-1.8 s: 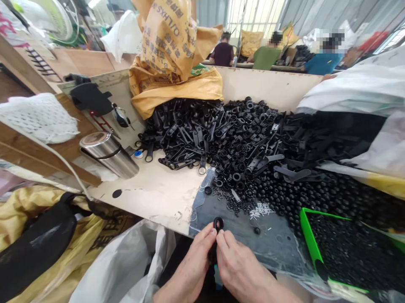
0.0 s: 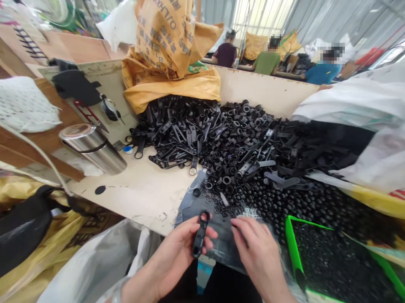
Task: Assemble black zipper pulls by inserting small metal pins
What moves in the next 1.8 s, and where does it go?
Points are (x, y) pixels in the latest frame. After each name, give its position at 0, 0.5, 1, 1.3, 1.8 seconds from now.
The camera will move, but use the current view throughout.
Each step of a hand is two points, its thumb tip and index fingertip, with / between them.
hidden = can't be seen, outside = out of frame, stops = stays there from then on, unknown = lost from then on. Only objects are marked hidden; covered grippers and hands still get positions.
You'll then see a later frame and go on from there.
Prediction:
black plastic zipper pull with ring end: (201, 234) (191, 242) (202, 225) (198, 224) (202, 231)
flat black plastic strip: hidden hidden (226, 215) (218, 242) (217, 239)
left hand: (201, 224)/(210, 218) (200, 225)/(203, 221) (214, 218)/(210, 209) (217, 226)/(208, 211) (209, 231)/(212, 218)
right hand: (238, 226)/(231, 222) (246, 183)/(242, 179) (236, 225)/(234, 221) (227, 254)/(222, 241) (223, 261)/(219, 245)

